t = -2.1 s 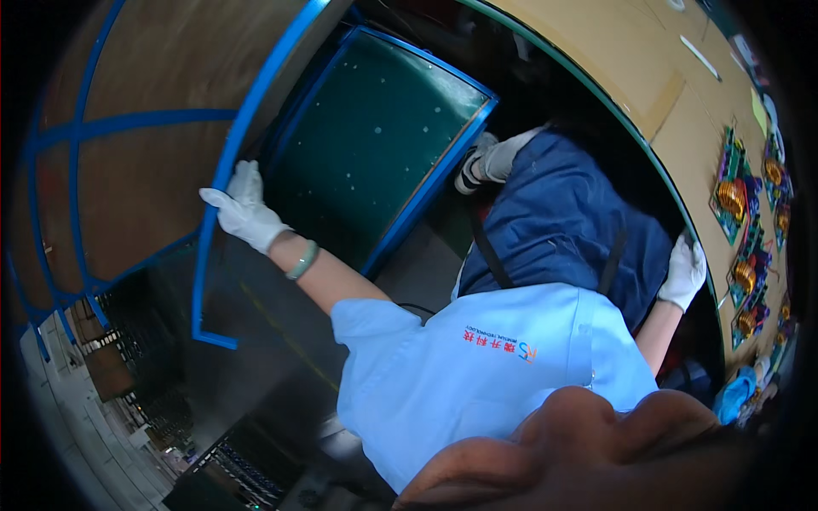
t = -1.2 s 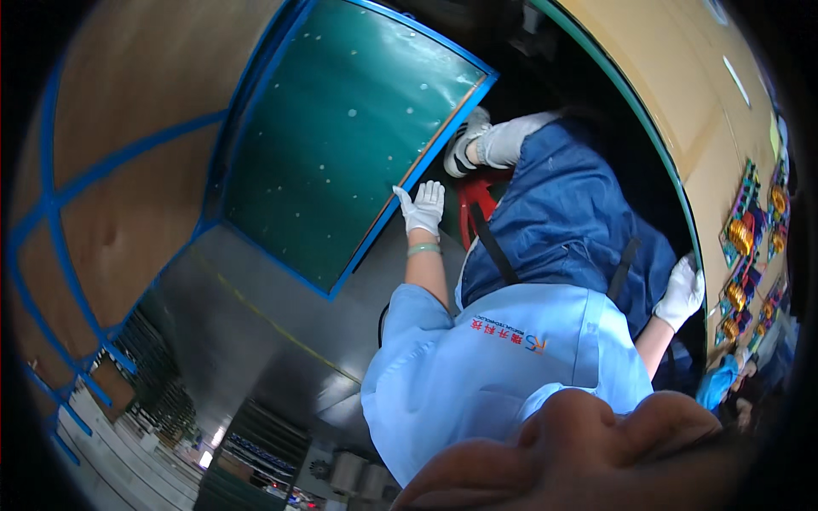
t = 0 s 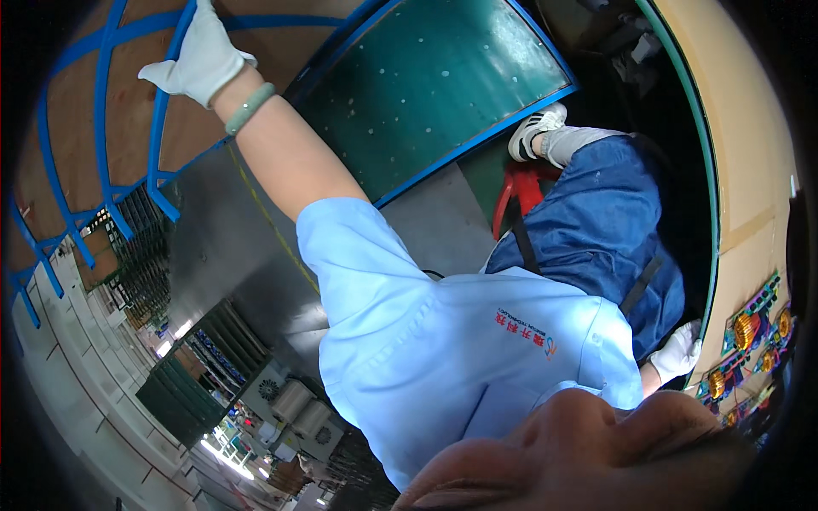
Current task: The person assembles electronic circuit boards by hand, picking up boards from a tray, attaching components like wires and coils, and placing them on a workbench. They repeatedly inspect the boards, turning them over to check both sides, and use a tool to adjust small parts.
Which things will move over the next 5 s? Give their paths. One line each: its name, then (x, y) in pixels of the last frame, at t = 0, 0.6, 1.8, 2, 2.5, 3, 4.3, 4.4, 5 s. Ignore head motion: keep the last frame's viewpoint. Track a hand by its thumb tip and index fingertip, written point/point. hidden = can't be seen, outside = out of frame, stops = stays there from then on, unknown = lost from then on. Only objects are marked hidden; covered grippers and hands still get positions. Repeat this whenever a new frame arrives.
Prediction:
green circuit board with copper coil: (751, 318) (751, 318) (751, 318) (751, 318) (757, 316) (757, 299) (751, 274) (751, 280) (741, 233)
white-handled blade tool: hidden hidden hidden hidden hidden hidden hidden (759, 349) (712, 322)
blue-framed hinged shelf with green top: (243, 36) (251, 27) (767, 254) stops
left hand: (137, 81)/(188, 7) (131, 59)/(186, 3) (713, 240)/(711, 217) (722, 293)/(732, 277) (738, 311)/(757, 319) (739, 304)/(751, 293) (732, 264)/(747, 267) (736, 266)/(755, 266) (735, 225)/(751, 206)
right hand: (696, 347)/(710, 330) (697, 346)/(711, 326) (691, 341)/(703, 327) (707, 350)/(719, 345) (715, 340)/(716, 339) (711, 340)/(714, 334) unknown

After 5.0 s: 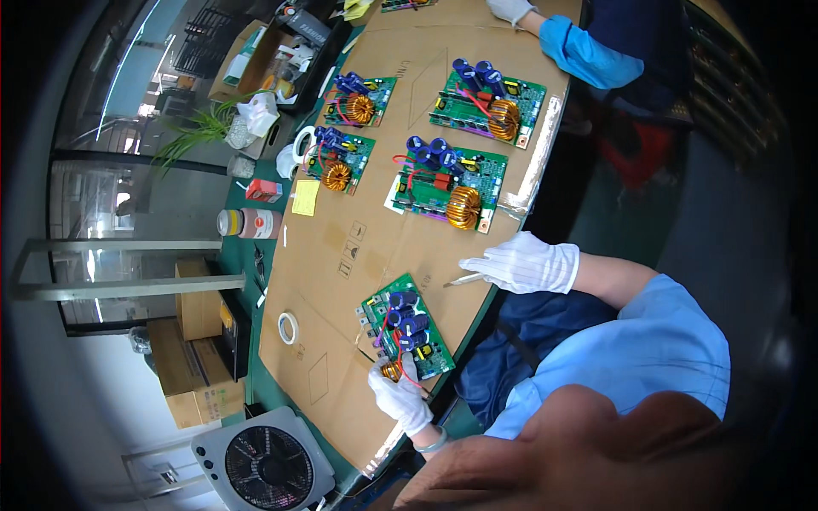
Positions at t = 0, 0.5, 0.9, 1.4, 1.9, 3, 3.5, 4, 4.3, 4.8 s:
green circuit board with copper coil: (405, 331) (428, 328) (412, 339) (397, 349) (400, 343) (420, 332) (422, 327) (400, 334) (400, 338) (410, 346)
white-handled blade tool: (470, 277) (478, 272) (477, 246) (443, 307) (484, 290) (499, 251) (490, 234) (489, 228) (491, 285) (498, 298)
left hand: (409, 357)/(385, 362) (414, 350)/(384, 333) (431, 376)/(402, 364) (461, 377)/(437, 366) (424, 373)/(415, 370) (412, 354)/(374, 338) (420, 353)/(388, 329) (413, 350)/(384, 358) (426, 343)/(395, 361) (481, 334)/(439, 340)
right hand: (491, 280)/(473, 267) (488, 286)/(486, 278) (480, 281)/(469, 275) (438, 317)/(409, 315) (471, 317)/(464, 317) (472, 269)/(460, 268) (469, 257)/(456, 259) (468, 254)/(455, 252) (467, 298)/(454, 291) (479, 314)/(464, 289)

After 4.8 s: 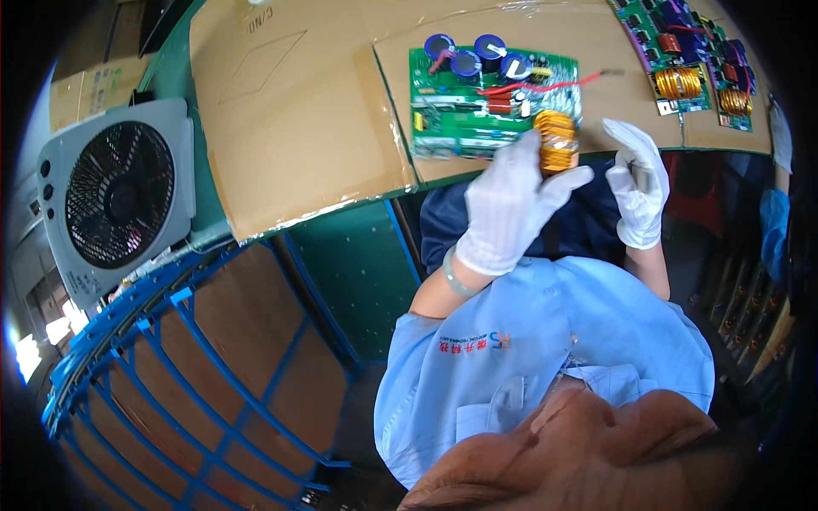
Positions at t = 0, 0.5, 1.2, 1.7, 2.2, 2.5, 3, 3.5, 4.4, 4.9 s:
green circuit board with copper coil: (495, 103) (499, 112) (524, 124) (523, 122) (529, 123) (526, 117) (527, 114) (525, 105) (521, 108) (536, 96)
white-handled blade tool: (638, 175) (580, 162) (628, 121) (632, 97) (632, 94) hidden hidden hidden hidden (606, 68)
left hand: (575, 176)/(529, 133) (458, 140)/(386, 58) (507, 119)/(476, 58) (402, 58)/(411, 49) (463, 109)/(466, 96) (452, 96)/(459, 92) (446, 85)/(453, 88) (493, 130)/(464, 57) (415, 31)/outside (566, 141)/(529, 9)
right hand: (608, 163)/(611, 123) (550, 159)/(557, 98) (581, 139)/(575, 74) (583, 127)/(576, 63) (584, 122)/(576, 61) (592, 109)/(575, 53) (591, 106)/(577, 52) (588, 98)/(572, 48) (578, 103)/(568, 49) (571, 107)/(570, 44)

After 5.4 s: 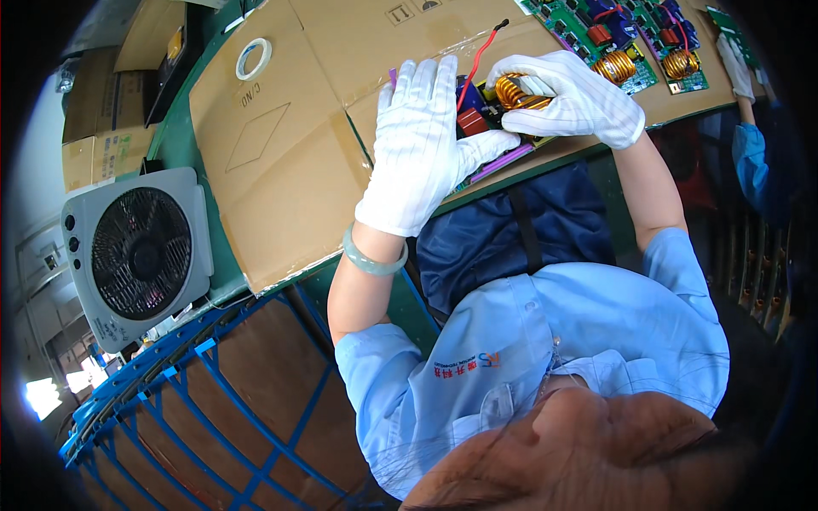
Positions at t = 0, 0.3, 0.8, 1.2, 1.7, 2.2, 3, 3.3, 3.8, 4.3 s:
green circuit board with copper coil: (476, 132) (475, 139) (477, 136) (476, 137) (482, 127) (475, 140) (480, 134) (478, 135) (479, 143) (450, 86)
white-handled blade tool: (534, 86) (539, 91) (541, 89) (539, 86) (540, 84) hidden hidden hidden hidden (521, 116)
left hand: (512, 147)/(449, 64) (488, 130)/(452, 76) (473, 155)/(472, 136) (469, 146)/(470, 136) (498, 139)/(492, 136) (405, 125)/(407, 116) (442, 140)/(438, 142) (328, 157)/(344, 155) (340, 191)/(355, 189) (405, 183)/(412, 176)
right hand: (510, 121)/(498, 77) (515, 123)/(503, 81) (509, 128)/(501, 76) (512, 117)/(501, 76) (506, 127)/(505, 81) (506, 110)/(498, 76) (518, 101)/(505, 69) (518, 106)/(504, 72) (523, 115)/(508, 83) (482, 115)/(499, 76)

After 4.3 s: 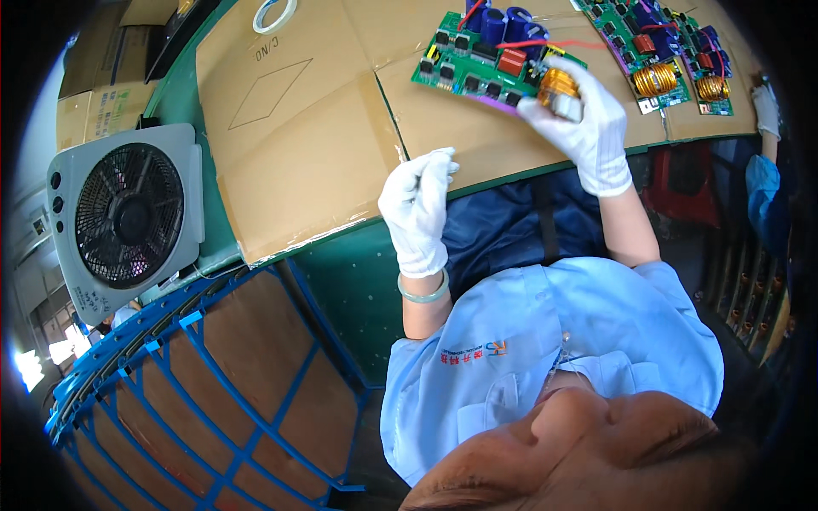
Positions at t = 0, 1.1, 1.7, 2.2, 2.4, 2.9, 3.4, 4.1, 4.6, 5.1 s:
green circuit board with copper coil: (498, 64) (470, 112) (472, 112) (471, 114) (455, 109) (419, 100) stops
white-handled blade tool: (567, 107) (651, 122) (648, 123) (636, 114) (636, 112) (591, 112) (591, 120) stops
left hand: (437, 158)/(443, 152) (405, 149)/(399, 108) (435, 150)/(404, 101) (440, 141)/(420, 103) (418, 119)/(397, 105) (359, 137)/(391, 124) (363, 135)/(393, 123) (366, 131)/(396, 119) stops
right hand: (527, 99)/(551, 64) (618, 103)/(604, 91) (616, 103)/(603, 91) (608, 104)/(596, 91) (606, 101)/(594, 87) (566, 109)/(562, 94) (565, 116)/(561, 95) stops

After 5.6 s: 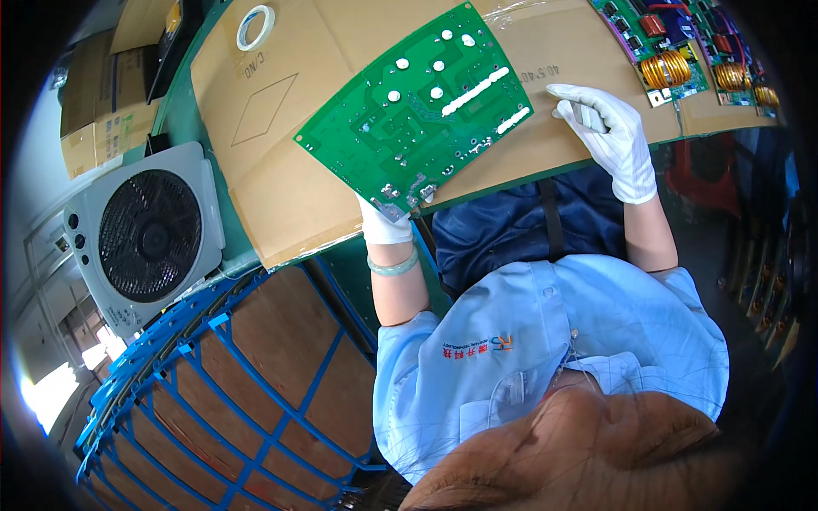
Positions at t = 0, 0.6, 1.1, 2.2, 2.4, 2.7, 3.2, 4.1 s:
white-handled blade tool: (589, 118) (590, 117) (594, 117) (593, 113) (576, 113) (484, 165) (444, 185) (400, 176)
right hand: (566, 117)/(559, 90) (563, 114)/(559, 91) (567, 113)/(562, 90) (566, 108)/(559, 88) (555, 117)/(556, 77) (492, 183)/(489, 143) (470, 188)/(455, 162) (422, 185)/(414, 156)

